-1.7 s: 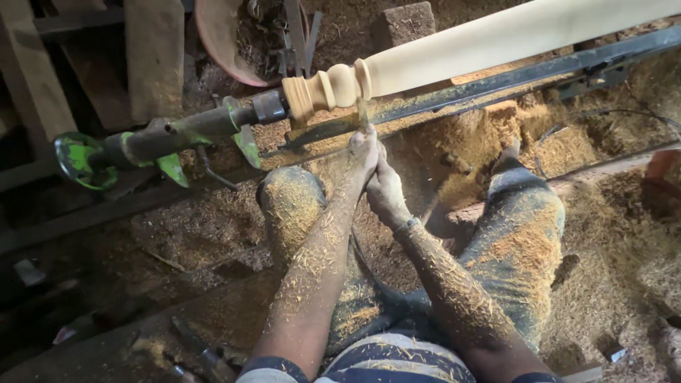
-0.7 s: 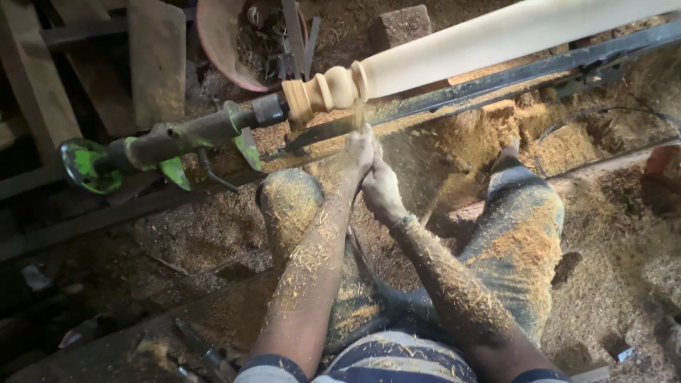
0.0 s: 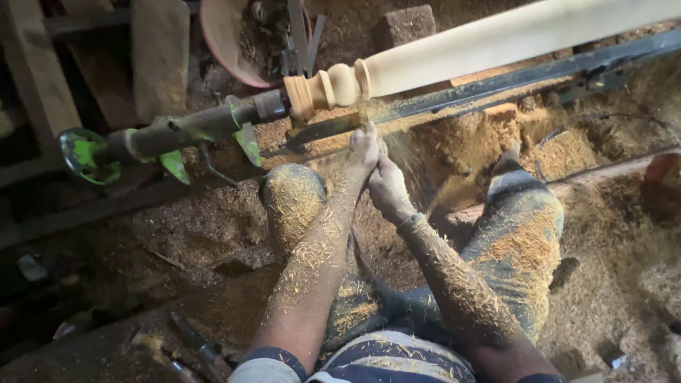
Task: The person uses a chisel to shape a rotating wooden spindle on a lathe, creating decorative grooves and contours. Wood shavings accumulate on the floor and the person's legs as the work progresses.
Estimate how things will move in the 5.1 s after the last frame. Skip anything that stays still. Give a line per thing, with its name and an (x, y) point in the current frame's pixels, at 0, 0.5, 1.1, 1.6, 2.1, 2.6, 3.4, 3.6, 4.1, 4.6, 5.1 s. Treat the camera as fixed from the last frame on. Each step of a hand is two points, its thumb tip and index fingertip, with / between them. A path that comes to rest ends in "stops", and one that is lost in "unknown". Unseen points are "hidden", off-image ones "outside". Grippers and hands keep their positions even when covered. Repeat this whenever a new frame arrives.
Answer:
narrow steel turning gouge: (370, 147) (343, 150) (340, 148) (341, 147) (340, 148) (341, 149) (340, 149) (340, 147) (340, 146) (340, 144) (341, 137)
left hand: (369, 119)/(371, 134) (336, 122)/(353, 135) (338, 118)/(346, 135) (339, 118)/(346, 136) (336, 117)/(345, 137) (334, 115)/(345, 137) (332, 116)/(344, 136) (329, 125)/(343, 139) (325, 121)/(341, 138) (320, 120)/(339, 130) (323, 115)/(344, 128)
right hand: (370, 156)/(372, 136) (350, 173)/(350, 147) (342, 170)/(345, 149) (343, 169)/(346, 151) (348, 172)/(340, 151) (348, 172)/(341, 153) (342, 167)/(337, 145) (344, 168)/(339, 144) (345, 166)/(337, 145) (343, 165)/(338, 144) (341, 158)/(334, 131)

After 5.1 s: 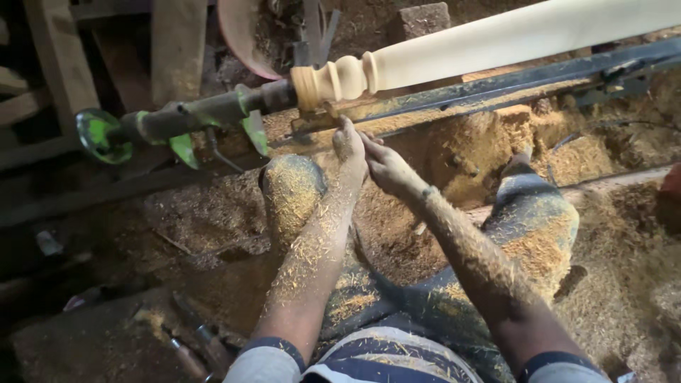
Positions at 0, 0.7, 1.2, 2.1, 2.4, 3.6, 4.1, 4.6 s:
narrow steel turning gouge: (355, 138) (352, 146) (351, 144) (354, 143) (375, 146) (291, 178) (212, 283) hidden
pointed chisel with dark blade and brown handle: (203, 332) (203, 332) (203, 332) (203, 332) (203, 332) (203, 332) (203, 332) (167, 332)
left hand: (339, 116)/(359, 130) (351, 119)/(357, 135) (349, 119)/(357, 136) (337, 116)/(354, 130) (372, 124)/(381, 133) (297, 181)/(302, 188) (227, 282)/(223, 289) (209, 288)/(191, 293)
right hand: (355, 158)/(350, 131) (349, 166)/(349, 147) (349, 167)/(344, 160) (355, 160)/(350, 139) (374, 167)/(376, 147) (430, 202)/(426, 190) (438, 179)/(432, 166) (419, 201)/(422, 185)

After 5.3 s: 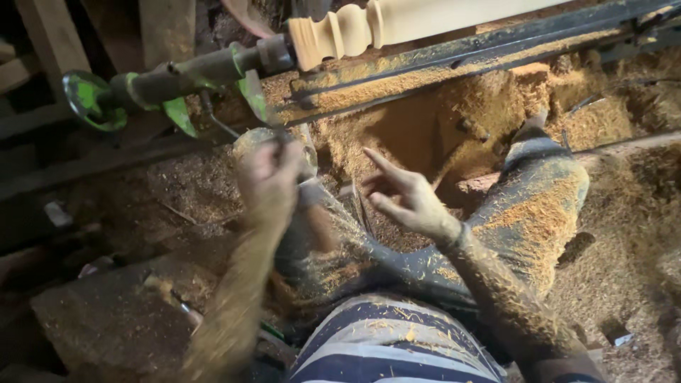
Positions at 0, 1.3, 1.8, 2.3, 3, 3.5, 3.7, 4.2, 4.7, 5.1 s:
pointed chisel with dark blade and brown handle: (303, 186) (367, 97) (370, 96) (372, 96) stops
left hand: (294, 149)/(296, 160) (362, 87)/(374, 107) (365, 87)/(377, 107) (367, 85)/(378, 105) (379, 87)/(389, 111) (382, 86)/(390, 109) (383, 87)/(390, 112) (380, 84)/(391, 109) stops
right hand: (373, 193)/(375, 144) (372, 128)/(375, 93) (373, 124)/(376, 90) (374, 125)/(379, 92) (383, 130)/(389, 99) (382, 128)/(388, 96) (383, 129)/(389, 96) (382, 124)/(386, 92) stops

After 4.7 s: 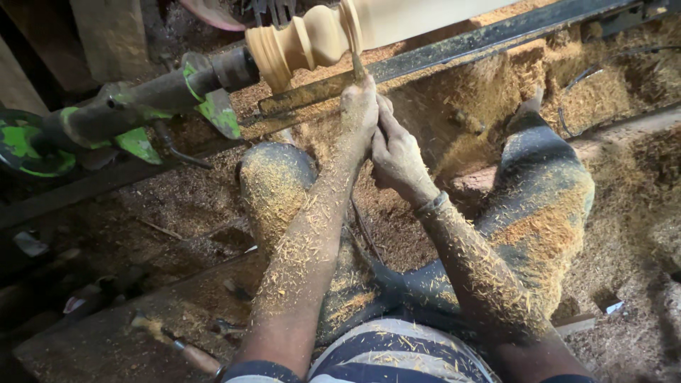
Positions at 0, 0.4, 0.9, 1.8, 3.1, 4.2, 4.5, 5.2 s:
pointed chisel with dark blade and brown handle: (371, 110) (371, 108) (363, 112) (394, 100) (397, 101) (264, 263) hidden hidden
wide flat chisel with orange wooden handle: (178, 345) (178, 345) (178, 345) (178, 345) (178, 345) (178, 345) (196, 326) (338, 203)
left hand: (365, 73)/(381, 99) (367, 72)/(382, 99) (359, 75)/(371, 99) (384, 64)/(396, 85) (394, 57)/(404, 80) (279, 249)/(271, 251) (214, 296)/(203, 299) (364, 194)/(364, 175)
right hand: (377, 126)/(377, 90) (377, 126)/(377, 90) (368, 131)/(369, 95) (389, 120)/(383, 90) (388, 119)/(381, 86) (430, 143)/(435, 110) (452, 158)/(449, 131) (376, 148)/(360, 135)

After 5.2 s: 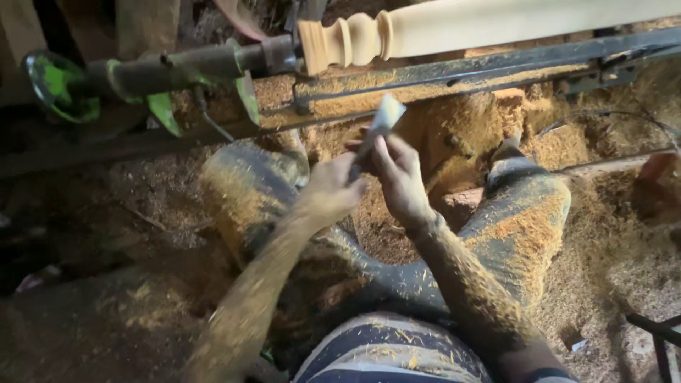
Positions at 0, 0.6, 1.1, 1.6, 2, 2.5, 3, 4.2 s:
wide flat chisel with orange wooden handle: (367, 149) (361, 113) (362, 114) (362, 111) (358, 109) (355, 109) (354, 109) (403, 114)
left hand: (367, 180)/(367, 168) (356, 162)/(348, 150) (357, 162)/(358, 144) (355, 160)/(354, 145) (351, 155)/(353, 141) (342, 159)/(340, 151) (343, 147)/(339, 147) (402, 178)/(402, 153)
right hand: (381, 143)/(367, 135) (374, 97)/(367, 104) (375, 94)/(365, 107) (374, 91)/(364, 104) (373, 90)/(364, 103) (371, 92)/(362, 105) (373, 90)/(363, 105) (387, 95)/(387, 117)

